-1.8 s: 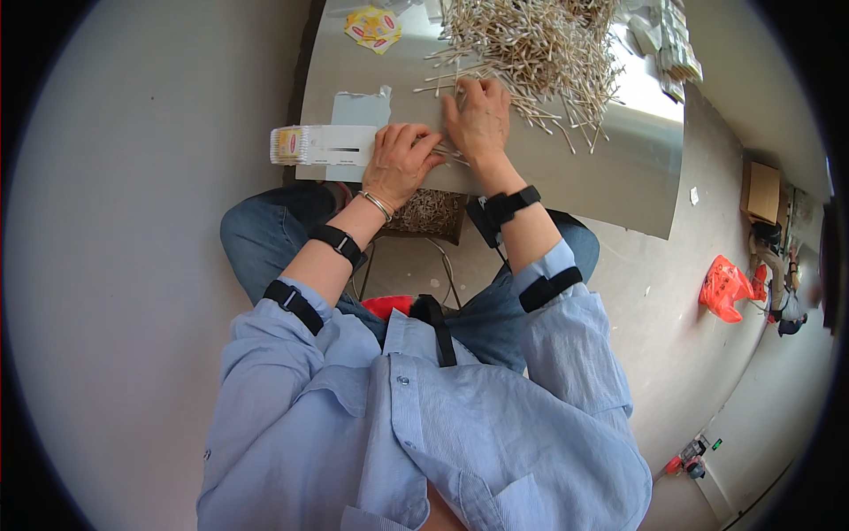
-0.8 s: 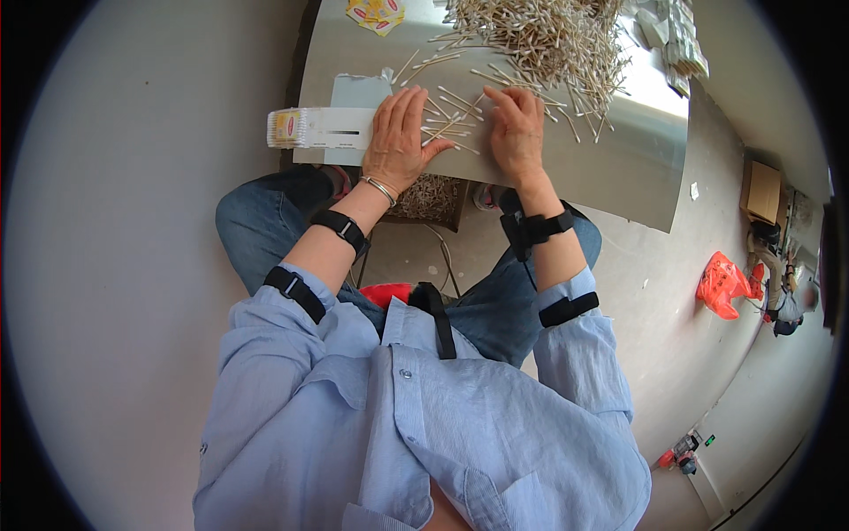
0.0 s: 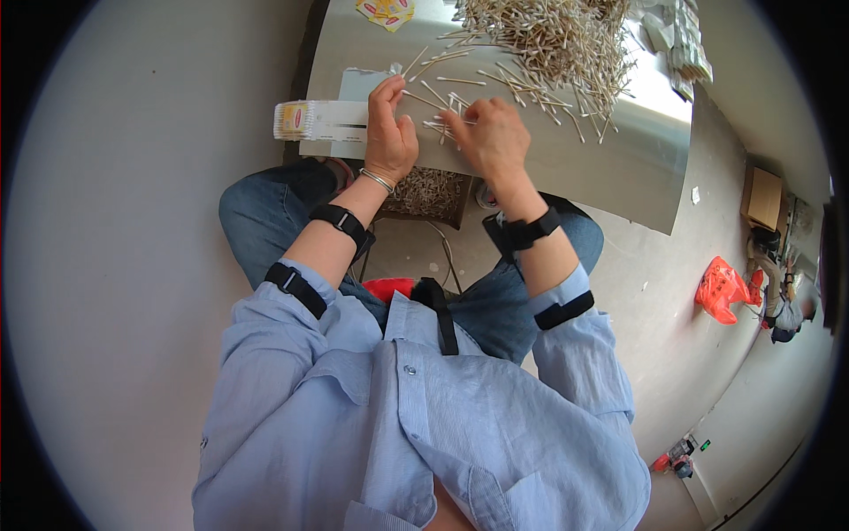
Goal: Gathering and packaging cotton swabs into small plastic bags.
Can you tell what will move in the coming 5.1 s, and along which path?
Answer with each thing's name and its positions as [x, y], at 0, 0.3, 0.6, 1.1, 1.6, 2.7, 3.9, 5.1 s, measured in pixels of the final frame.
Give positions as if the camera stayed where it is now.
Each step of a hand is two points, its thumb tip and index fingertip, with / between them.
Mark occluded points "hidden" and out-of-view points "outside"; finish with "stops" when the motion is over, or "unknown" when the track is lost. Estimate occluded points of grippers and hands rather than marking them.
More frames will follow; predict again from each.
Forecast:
left hand: [403, 117]/[403, 82] [405, 117]/[402, 83] [406, 118]/[408, 83] [404, 120]/[405, 81] [404, 119]/[404, 80] [433, 117]/[423, 81] [417, 104]/[420, 80] [402, 98]/[419, 84]
right hand: [453, 116]/[469, 117] [459, 121]/[465, 124] [485, 96]/[489, 93] [460, 98]/[460, 92] [437, 103]/[440, 97] [472, 97]/[474, 77] [485, 104]/[467, 81] [414, 169]/[449, 110]

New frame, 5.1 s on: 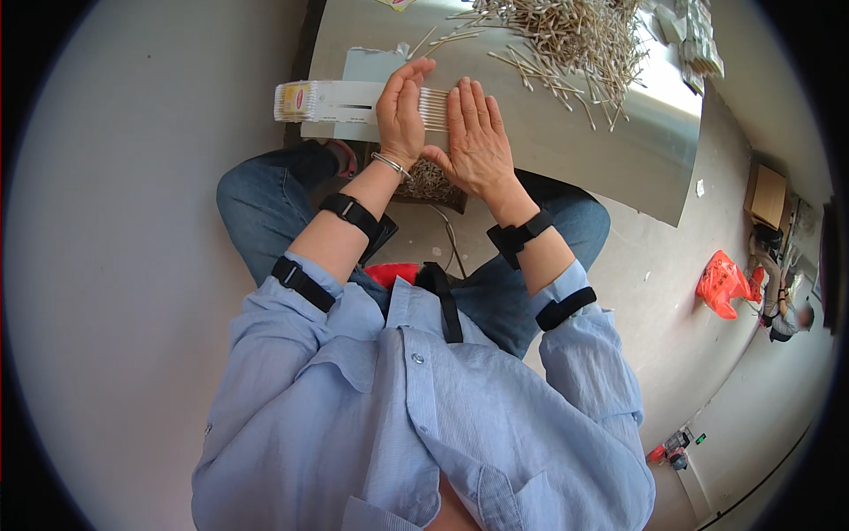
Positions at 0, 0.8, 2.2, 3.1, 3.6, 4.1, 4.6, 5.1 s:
left hand: [410, 78]/[428, 65] [439, 161]/[446, 124] [441, 157]/[443, 104] [441, 157]/[441, 102] [440, 154]/[437, 91] [442, 153]/[440, 95] [440, 148]/[433, 91] [430, 59]/[422, 55]
right hand: [421, 152]/[458, 92] [445, 137]/[460, 88] [449, 135]/[459, 87] [450, 133]/[459, 86] [453, 133]/[458, 88] [452, 132]/[458, 88] [444, 139]/[457, 88] [434, 153]/[456, 90]

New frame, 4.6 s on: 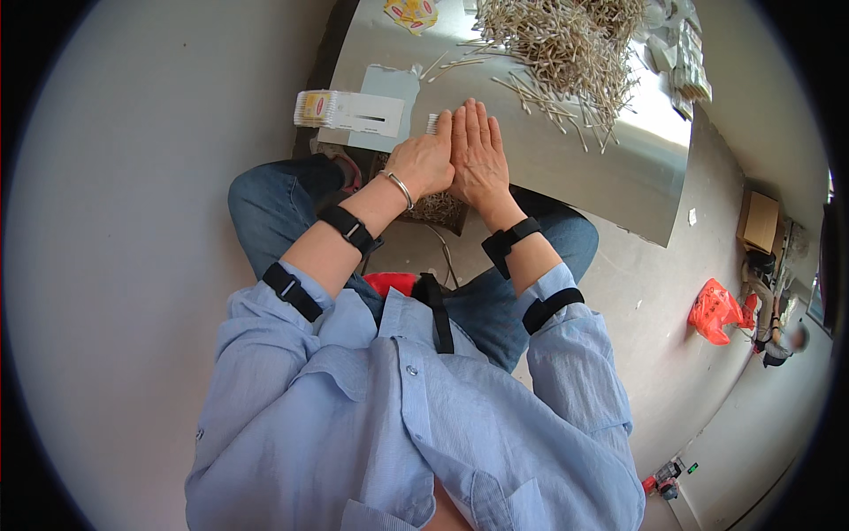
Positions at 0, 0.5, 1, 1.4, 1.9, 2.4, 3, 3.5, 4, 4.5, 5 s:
left hand: [442, 164]/[438, 110] [437, 81]/[430, 77] [433, 114]/[435, 109] [427, 120]/[427, 92] [426, 110]/[430, 87] [432, 110]/[441, 96] [428, 109]/[439, 98] [424, 108]/[438, 96] [439, 112]/[443, 105] [443, 116]/[434, 112] [445, 120]/[434, 115]
right hand: [446, 157]/[460, 109] [436, 169]/[459, 110] [435, 168]/[460, 109] [437, 165]/[461, 110] [485, 130]/[498, 98] [481, 124]/[476, 100] [444, 157]/[461, 116] unknown

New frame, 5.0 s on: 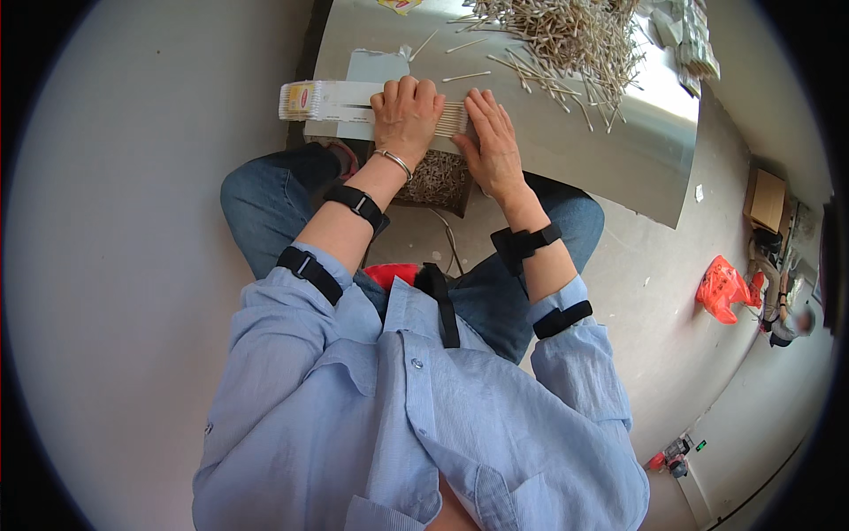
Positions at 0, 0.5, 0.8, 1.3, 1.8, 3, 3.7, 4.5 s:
left hand: [440, 102]/[428, 98] [441, 102]/[428, 98] [440, 103]/[430, 99] [441, 101]/[430, 99] [442, 101]/[431, 99] [420, 107]/[417, 76] [424, 113]/[427, 98] [273, 85]/[267, 74]
right hand: [458, 138]/[470, 99] [459, 135]/[467, 104] [475, 129]/[487, 91] [474, 140]/[479, 105] [460, 138]/[467, 100] [423, 162]/[450, 106] unknown

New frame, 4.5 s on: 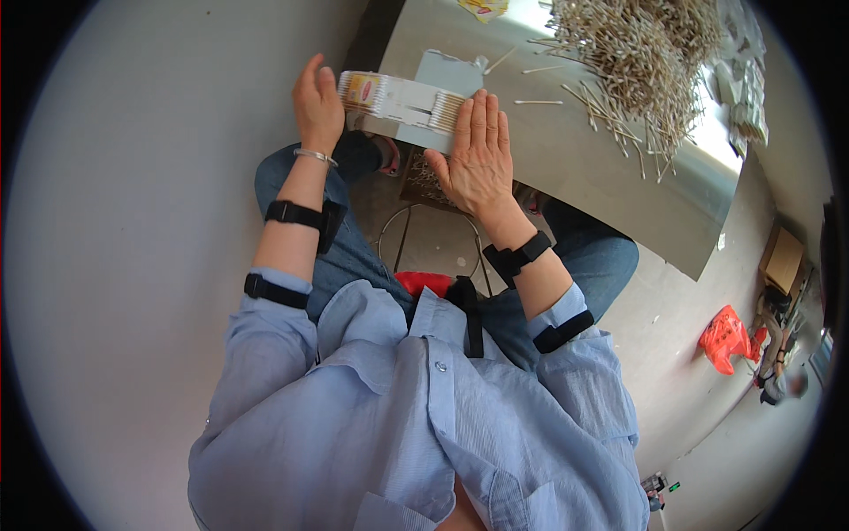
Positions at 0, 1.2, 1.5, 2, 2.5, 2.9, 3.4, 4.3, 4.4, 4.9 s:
bunch of cotton swabs: hidden hidden [395, 96] [392, 97] [376, 93] [369, 91] [378, 93] [362, 91] [362, 92] [376, 95]
small plastic bag with yellow label: [358, 90] [372, 93] stops
left hand: [327, 69]/[320, 55] [360, 62]/[375, 81] [361, 60]/[371, 83] [362, 59]/[364, 80] [364, 60]/[367, 81] [366, 60]/[368, 83] [362, 61]/[368, 82] [352, 60]/[385, 75] [351, 60]/[385, 76] [366, 65]/[373, 81]

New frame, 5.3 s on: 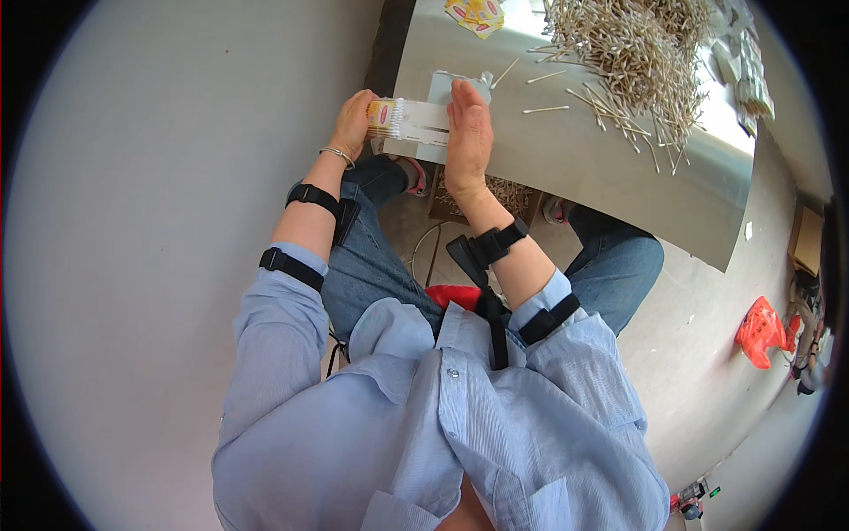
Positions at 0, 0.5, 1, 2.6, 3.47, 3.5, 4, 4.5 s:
small bunch of a few cotton swabs: hidden hidden hidden [542, 160] [542, 132] [543, 137] [544, 142] [545, 147]
single cotton swab: hidden hidden hidden [567, 126] [532, 89] [532, 89] [507, 70] [568, 128]
left hand: [369, 93]/[381, 104] [375, 98]/[381, 108] [352, 90]/[350, 91] [517, 177]/[511, 172] [538, 142]/[547, 118] [536, 144]/[545, 122] [532, 153]/[529, 139] [531, 151]/[529, 141]
right hand: [479, 102]/[462, 79] [379, 95]/[403, 59] [474, 101]/[474, 73] [556, 152]/[562, 149] [558, 137]/[560, 126] [556, 139]/[558, 128] [510, 85]/[514, 77] [572, 142]/[574, 139]

